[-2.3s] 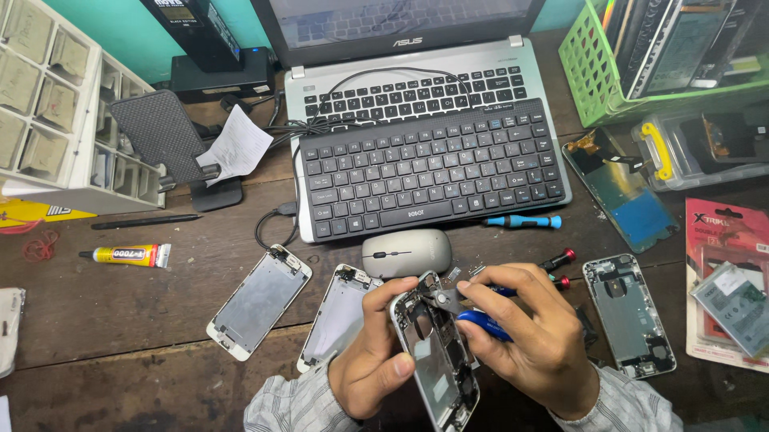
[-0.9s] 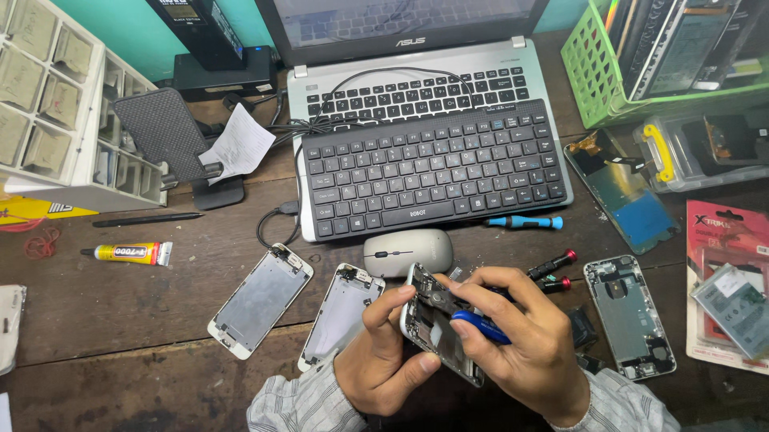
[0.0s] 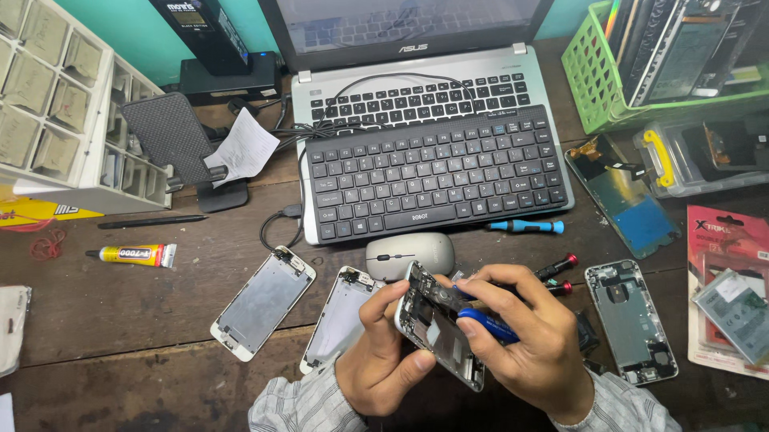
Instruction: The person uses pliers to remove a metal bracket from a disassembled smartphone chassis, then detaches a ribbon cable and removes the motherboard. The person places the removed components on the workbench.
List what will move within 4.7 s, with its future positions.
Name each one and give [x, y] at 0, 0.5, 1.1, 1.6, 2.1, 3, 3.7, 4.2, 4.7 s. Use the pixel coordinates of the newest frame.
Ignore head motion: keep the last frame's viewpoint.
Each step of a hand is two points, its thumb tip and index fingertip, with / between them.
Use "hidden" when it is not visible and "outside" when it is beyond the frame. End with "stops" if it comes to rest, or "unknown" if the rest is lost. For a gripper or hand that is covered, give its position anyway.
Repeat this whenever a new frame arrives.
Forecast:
open smartphone chassis with motherboard: [440, 329] [440, 326] [441, 328] [440, 349] [439, 337] [440, 332] [434, 355] [440, 328] [441, 330]
left hand: [427, 357]/[407, 284] [433, 358]/[413, 291] [435, 360]/[415, 292] [420, 363]/[417, 284] [421, 355]/[407, 281] [430, 359]/[412, 288] [407, 353]/[416, 278] [429, 356]/[407, 285] [430, 358]/[411, 288]

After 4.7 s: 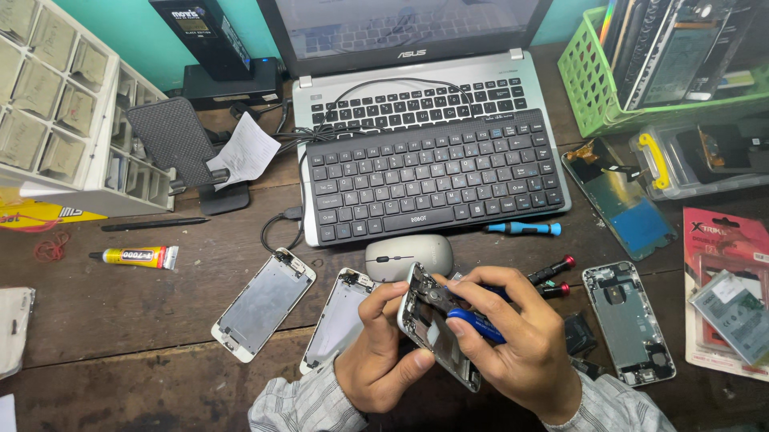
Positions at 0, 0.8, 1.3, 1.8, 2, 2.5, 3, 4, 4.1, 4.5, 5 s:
open smartphone chassis with motherboard: [439, 329] [421, 326] [407, 315] [415, 318] [416, 320] [418, 334] [419, 322] [420, 326] [420, 333] [410, 342] [419, 315]
blue-handled pliers: [465, 312] [476, 293] [443, 300] [447, 301] [447, 301] [450, 299] [468, 287] [451, 298] [452, 297] [457, 292] [449, 295]
left hand: [428, 356]/[408, 287] [392, 334]/[389, 263] [390, 332]/[373, 265] [398, 337]/[386, 272] [400, 340]/[388, 274] [395, 337]/[390, 268] [398, 333]/[390, 265] [403, 336]/[392, 268] [398, 333]/[392, 268] [378, 323]/[396, 263] [404, 332]/[392, 268]
right hand: [455, 316]/[453, 285] [465, 296]/[468, 263] [438, 302]/[437, 269] [439, 301]/[439, 272] [440, 302]/[439, 273] [443, 302]/[443, 275] [460, 287]/[460, 258] [443, 302]/[441, 271] [445, 301]/[443, 271] [449, 298]/[451, 266] [442, 297]/[439, 267]

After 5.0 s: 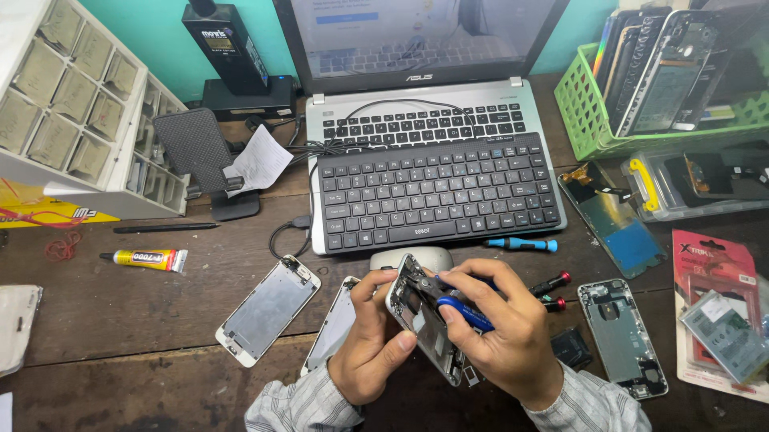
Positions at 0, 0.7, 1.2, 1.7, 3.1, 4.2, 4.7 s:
open smartphone chassis with motherboard: [424, 320] [423, 322] [423, 322] [422, 347] [427, 322] [410, 350] [422, 329]
left hand: [410, 337]/[399, 275] [409, 338]/[396, 275] [411, 339]/[397, 276] [394, 334]/[402, 273] [412, 339]/[399, 277] [380, 325]/[402, 274] [405, 337]/[394, 274]

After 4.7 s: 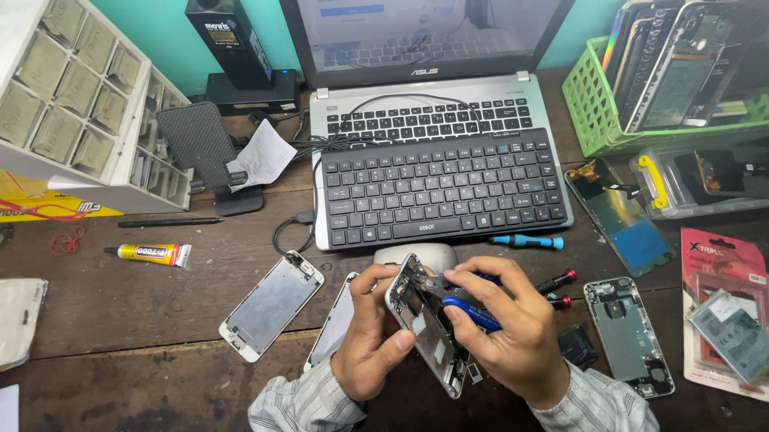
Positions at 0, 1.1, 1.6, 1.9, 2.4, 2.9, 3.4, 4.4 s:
open smartphone chassis with motherboard: [427, 326] [424, 339] [419, 336] [388, 322] [393, 335] [397, 336] [388, 327] [385, 325]
blue-handled pliers: [460, 302] [461, 301] [470, 297] [514, 274] [517, 273] [520, 267] [588, 358] outside
left hand: [409, 335]/[398, 271] [401, 334]/[403, 272] [396, 328]/[399, 268] [352, 308]/[363, 252] [357, 319]/[374, 258] [361, 314]/[389, 260] [353, 304]/[379, 256] [349, 304]/[378, 250]
right hand: [452, 303]/[450, 274] [451, 303]/[452, 276] [462, 298]/[462, 273] [503, 280]/[509, 254] [507, 278]/[511, 264] [516, 276]/[516, 256] [576, 373]/[581, 325] outside/[533, 398]

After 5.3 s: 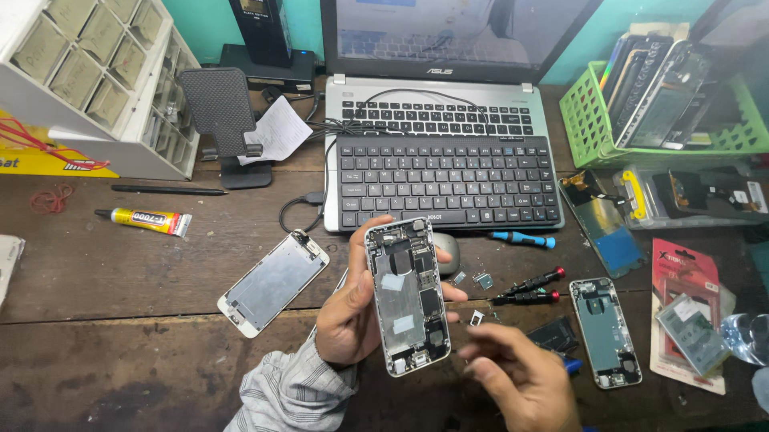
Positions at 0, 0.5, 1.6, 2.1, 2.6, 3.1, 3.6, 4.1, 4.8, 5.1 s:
open smartphone chassis with motherboard: [407, 296] [404, 274] [414, 280] [415, 287] [418, 292] [418, 290] [421, 288] [430, 292] stops
left hand: [370, 280]/[393, 225] [410, 284]/[376, 208] [415, 292]/[390, 214] [414, 301]/[400, 220] [417, 304]/[403, 220] [419, 306]/[402, 225] [427, 313]/[409, 234] [442, 324]/[430, 245] [444, 329]/[430, 242] [446, 335]/[433, 244]
right hand: [478, 361]/[473, 332] [440, 322]/[439, 311] [456, 303]/[454, 301] [456, 311]/[452, 295] [460, 317]/[450, 297] [462, 302]/[464, 290] [439, 296]/[449, 284] [446, 298]/[454, 289] [445, 296]/[451, 286] [444, 299]/[449, 283]

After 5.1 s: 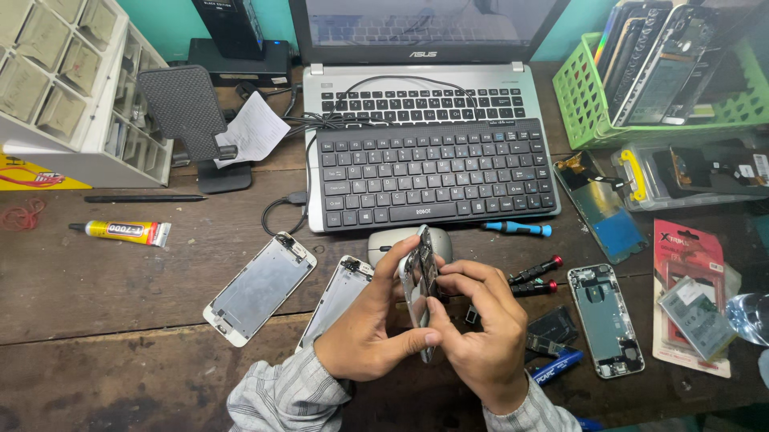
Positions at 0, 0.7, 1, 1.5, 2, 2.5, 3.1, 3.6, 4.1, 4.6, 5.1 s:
open smartphone chassis with motherboard: [421, 290] [424, 296] [427, 297] [427, 297] [425, 294] [423, 288] [435, 289] [434, 291] [429, 291] [422, 296] [421, 306]
left hand: [436, 336]/[419, 240] [438, 347]/[424, 248] [444, 346]/[437, 251] [446, 346]/[440, 254] [436, 340]/[428, 247] [433, 341]/[416, 252] [448, 345]/[445, 273] [445, 342]/[420, 239] [445, 343]/[418, 231] [437, 345]/[413, 226] [430, 354]/[418, 233]
right hand: [433, 297]/[438, 280] [438, 300]/[446, 286] [439, 297]/[444, 284] [436, 298]/[440, 291] [436, 300]/[442, 284] [456, 308]/[485, 282] [439, 302]/[470, 279] [447, 295]/[467, 265] [448, 294]/[466, 263] [442, 299]/[457, 272] [448, 310]/[462, 278]

